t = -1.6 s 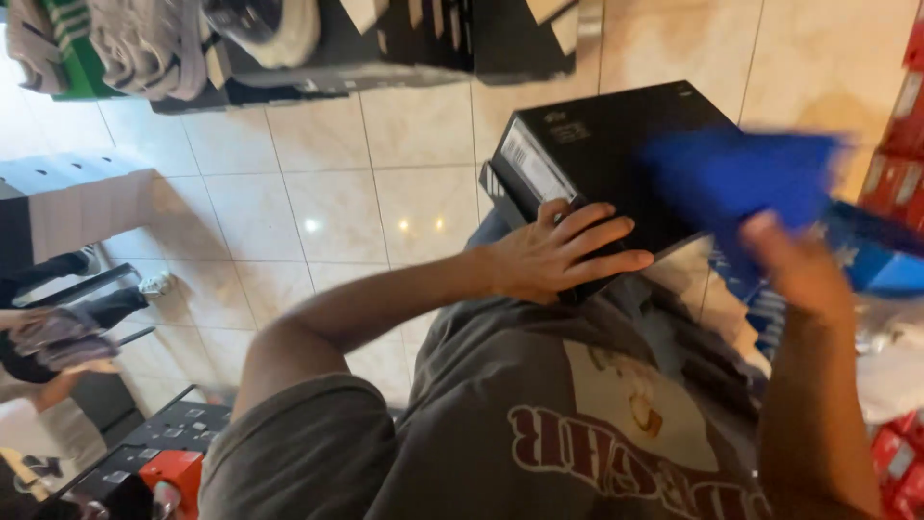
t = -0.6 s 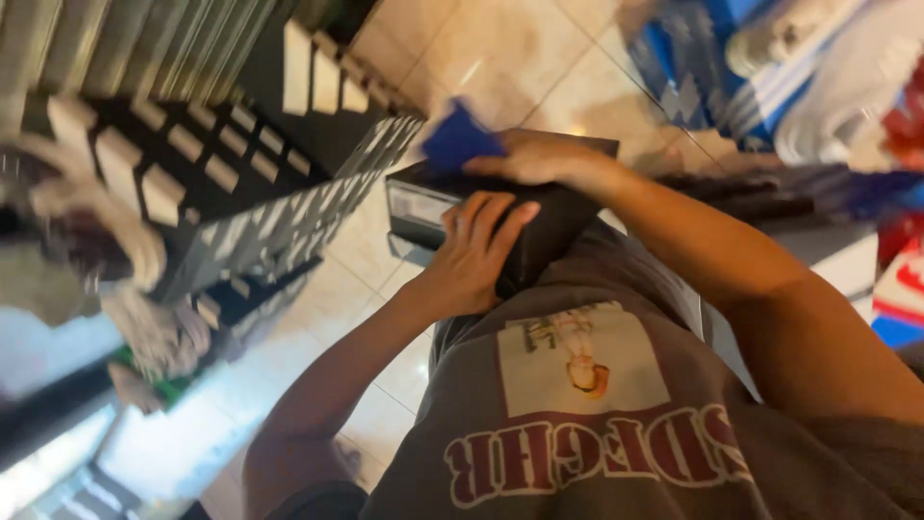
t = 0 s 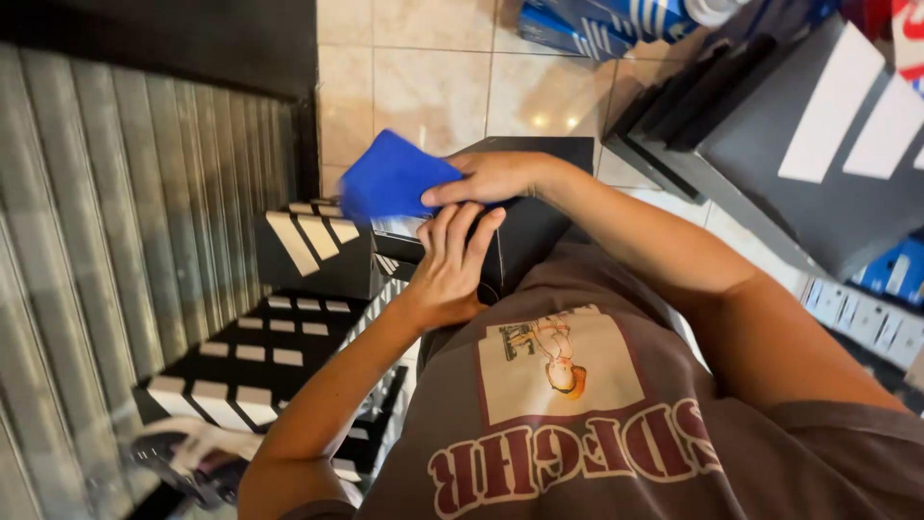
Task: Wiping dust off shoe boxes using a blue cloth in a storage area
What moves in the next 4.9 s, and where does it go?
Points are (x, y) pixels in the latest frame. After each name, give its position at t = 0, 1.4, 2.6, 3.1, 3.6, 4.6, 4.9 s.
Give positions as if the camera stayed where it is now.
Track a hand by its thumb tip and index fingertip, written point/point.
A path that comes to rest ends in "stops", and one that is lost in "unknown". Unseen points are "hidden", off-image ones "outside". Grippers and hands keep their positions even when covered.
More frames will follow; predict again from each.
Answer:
blue cloth: (393, 181) (824, 81) (879, 160) (884, 122) (793, 127) (372, 219) (393, 208)
black Adidas shoe box: (498, 217) (514, 108) (490, 56) stops
black Adidas shoe box: (315, 248) (315, 248) (315, 248) (315, 248) (253, 238) (157, 247) (113, 269)
left hand: (489, 279)/(498, 209) (500, 129)/(415, 142) (528, 154)/(507, 144) (462, 244)/(454, 243) (372, 249)/(356, 272) (313, 267)/(329, 253) (321, 262)/(313, 282)
right hand: (428, 197)/(437, 195) (756, 110)/(825, 82) (822, 200)/(882, 184) (820, 136)/(916, 126) (788, 166)/(803, 147) (354, 246)/(372, 231) (385, 222)/(394, 210)

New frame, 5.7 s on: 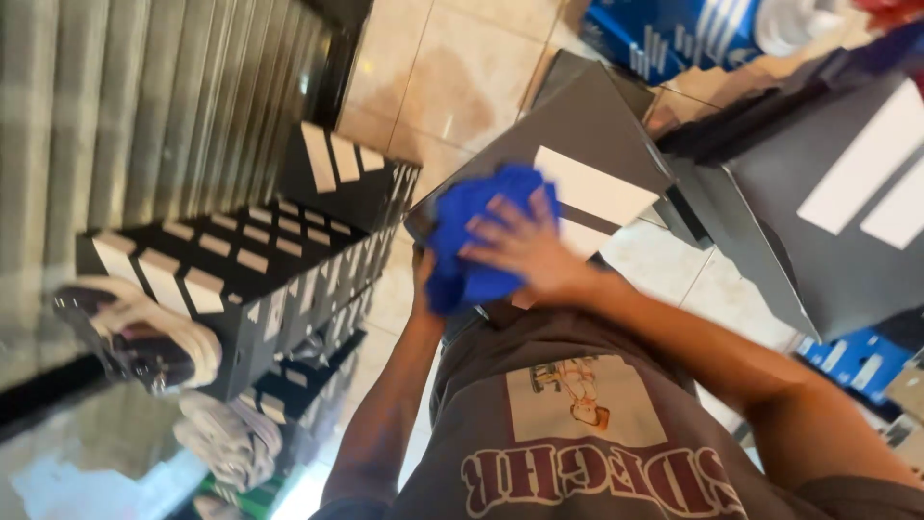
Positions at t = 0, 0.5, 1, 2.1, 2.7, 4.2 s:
blue cloth: (484, 231) (574, 180) outside outside (884, 151) (846, 231)
black Adidas shoe box: (549, 181) (670, 152) outside outside outside (575, 147)
left hand: (444, 237)/(442, 222) (491, 185)/(512, 183) (840, 257)/(910, 105) (808, 284)/(871, 306) (799, 252)/(869, 282) (549, 136)/(512, 118)
right hand: (497, 319)/(463, 249) (579, 264)/(545, 194) outside (898, 174)/outside (878, 218)/(900, 163) (811, 246)/(880, 247)

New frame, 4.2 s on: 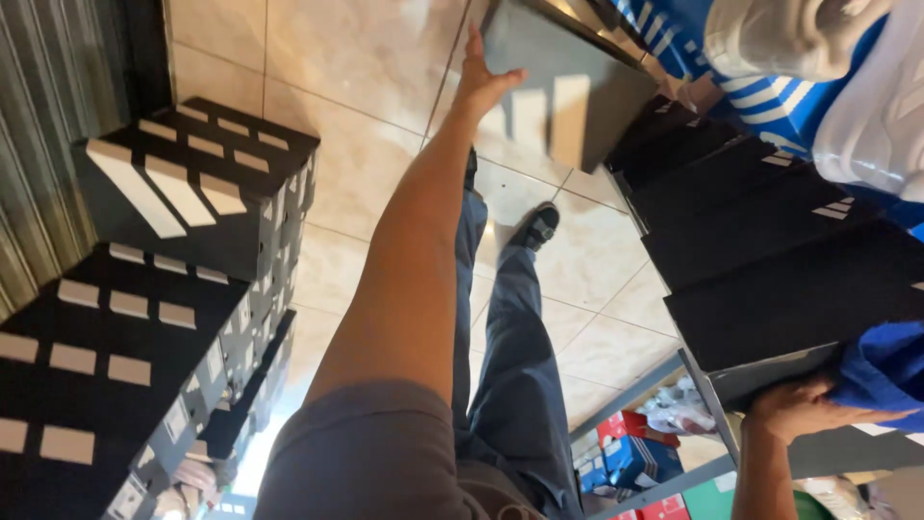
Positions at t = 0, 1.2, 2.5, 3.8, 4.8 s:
blue cloth: (881, 373) (508, 256) (528, 230) outside outside
black Adidas shoe box: (560, 90) (592, 92) stops
black Adidas shoe box: (173, 202) (72, 263) (325, 270) outside outside
left hand: (524, 70)/(471, 18) (255, 209)/(207, 206) (300, 257)/(282, 207) (767, 423)/(711, 321) outside/(916, 504)
right hand: (828, 382)/(910, 406) (504, 279)/(501, 283) (496, 243)/(483, 238) (854, 434)/outside outside

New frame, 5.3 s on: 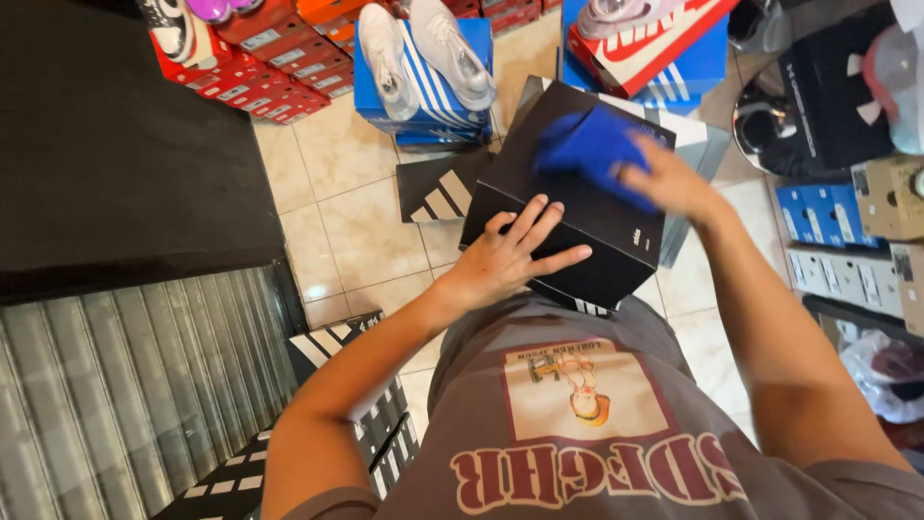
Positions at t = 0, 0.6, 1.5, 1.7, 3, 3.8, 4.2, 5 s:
blue cloth: (595, 152) (595, 84) (719, 22) (681, 65) (670, 134) (530, 252) (422, 379) (418, 329)
black Adidas shoe box: (570, 195) (552, 196) (482, 197) (409, 189) (397, 204) (417, 245) stops
black Adidas shoe box: (332, 351) (332, 351) (332, 351) (332, 351) (332, 351) (332, 351) (274, 419) (288, 381)
left hand: (536, 268)/(585, 252) (535, 249)/(592, 251) (536, 268)/(541, 212) (444, 261)/(369, 227) (455, 241)/(427, 241) (414, 391)/(414, 398) (307, 414)/(289, 434) (325, 394)/(343, 395)
right hand: (622, 171)/(622, 137) (587, 125)/(598, 99) (712, 71)/(726, 35) (683, 101)/(704, 68) (653, 158)/(700, 131) (538, 273)/(537, 257) (419, 381)/(428, 377) (409, 345)/(412, 351)

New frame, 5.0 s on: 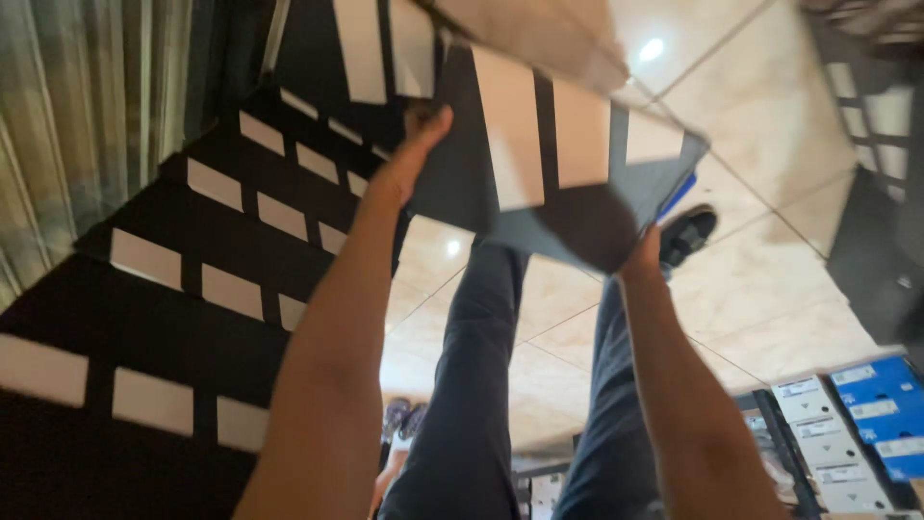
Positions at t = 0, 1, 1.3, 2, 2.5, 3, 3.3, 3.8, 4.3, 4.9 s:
blue cloth: (679, 194) outside outside outside outside outside outside outside outside outside
black Adidas shoe box: (556, 152) outside outside outside outside hidden hidden hidden hidden outside
left hand: (435, 102)/(433, 108) outside outside outside outside outside outside outside unknown
right hand: (625, 187)/(610, 195) outside outside outside outside outside outside outside outside outside

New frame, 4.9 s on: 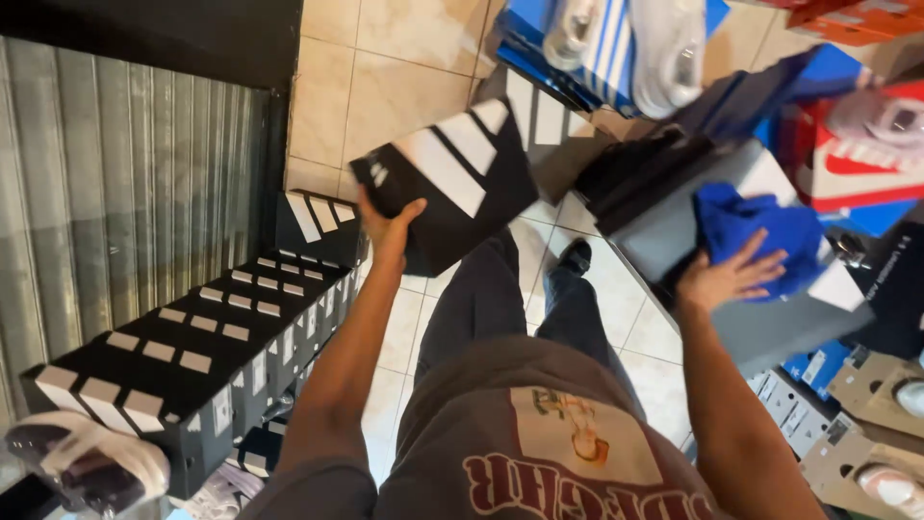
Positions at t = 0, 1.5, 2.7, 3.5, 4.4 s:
blue cloth: (758, 238) (632, 242) (322, 229) (514, 191) (363, 239)
black Adidas shoe box: (445, 185) (480, 133) stops
black Adidas shoe box: (318, 224) (318, 224) (254, 246) (290, 161) (398, 209)
left hand: (423, 200)/(365, 181) (347, 294)/(345, 293) (202, 256)/(199, 266) (349, 174)/(357, 184) (367, 239)/(363, 225)
right hand: (699, 254)/(765, 234) (623, 272)/(628, 268) (310, 234)/(311, 239) (495, 200)/(507, 212) (335, 282)/(343, 237)

